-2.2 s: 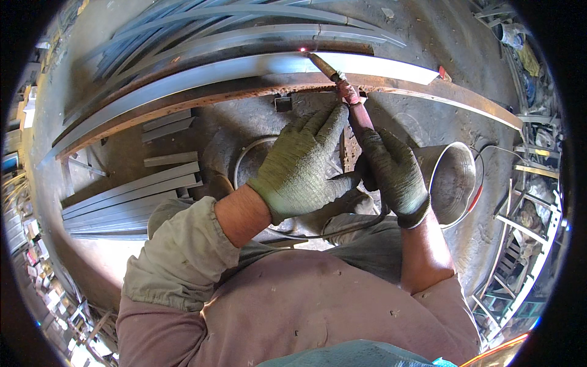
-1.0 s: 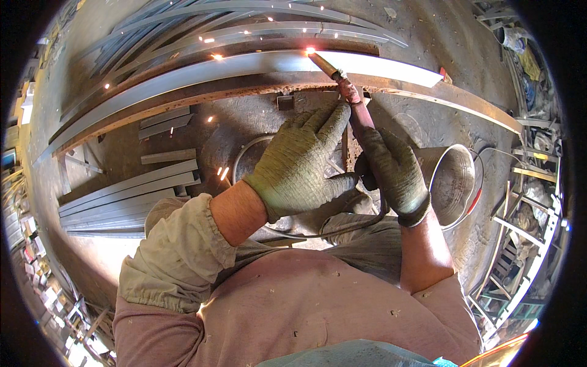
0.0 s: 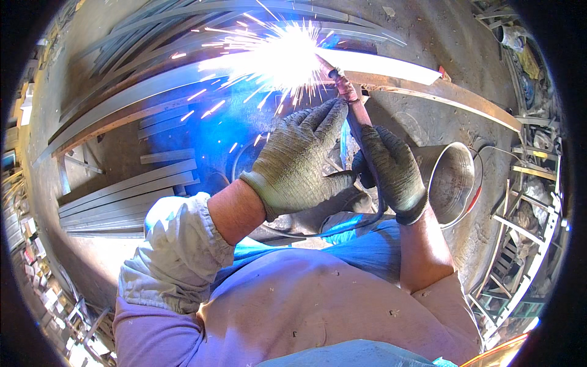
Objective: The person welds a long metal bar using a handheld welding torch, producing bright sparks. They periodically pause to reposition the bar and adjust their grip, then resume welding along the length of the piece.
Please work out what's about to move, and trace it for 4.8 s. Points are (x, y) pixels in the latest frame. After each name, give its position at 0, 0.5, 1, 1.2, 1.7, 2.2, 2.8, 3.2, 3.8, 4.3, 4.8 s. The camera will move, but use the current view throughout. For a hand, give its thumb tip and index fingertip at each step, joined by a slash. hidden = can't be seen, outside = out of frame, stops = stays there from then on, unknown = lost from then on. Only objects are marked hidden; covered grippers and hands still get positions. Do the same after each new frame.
welding torch with red handle: (352, 99) (352, 100) (352, 102) (352, 102) (352, 105) (351, 105) (351, 107) (351, 108) stops
left hand: (343, 174)/(344, 99) (341, 174)/(343, 101) (340, 175)/(344, 101) (343, 177)/(342, 102) (338, 178)/(341, 106) (341, 176)/(345, 105) (340, 179)/(341, 105) (340, 180)/(342, 108) (340, 181)/(343, 111) stops
right hand: (363, 131)/(355, 148) (363, 131)/(356, 151) (362, 133)/(356, 154) (363, 134)/(355, 153) (362, 135)/(355, 153) (364, 136)/(354, 152) (363, 137)/(354, 153) (363, 137)/(354, 156) (361, 142)/(353, 155) (361, 141)/(353, 155) (360, 141)/(354, 161)

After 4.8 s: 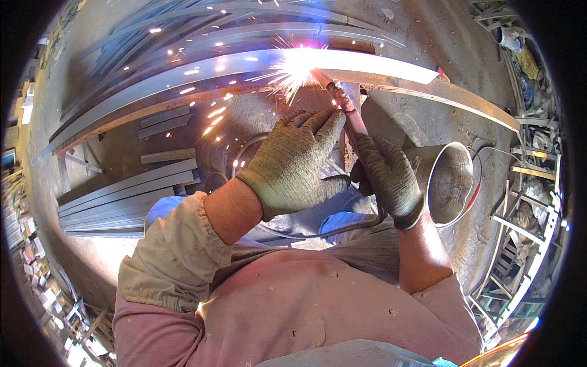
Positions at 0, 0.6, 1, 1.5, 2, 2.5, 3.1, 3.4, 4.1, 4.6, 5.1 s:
welding torch with red handle: (349, 111) (349, 112) (349, 113) (349, 114) (376, 92) (373, 91) (371, 89) (370, 94) (362, 102) stops
long silver metal bar: (248, 62) (248, 62) (248, 62) (248, 62) (252, 61) (259, 73) (260, 67) (259, 63) stops
left hand: (340, 180)/(341, 111) (340, 180)/(344, 111) (342, 181)/(342, 113) (332, 174)/(341, 117) (216, 76)/(210, 53) (225, 88)/(220, 65) (226, 77)/(224, 51) (220, 77)/(221, 50) (342, 182)/(353, 114) (346, 182)/(357, 113) (348, 185)/(356, 115)
right hand: (359, 139)/(353, 159) (359, 140)/(352, 157) (359, 138)/(353, 163) (357, 138)/(350, 161) (382, 125)/(367, 132) (379, 123)/(365, 136) (377, 121)/(363, 132) (378, 126)/(365, 137) (370, 133)/(358, 141) stops

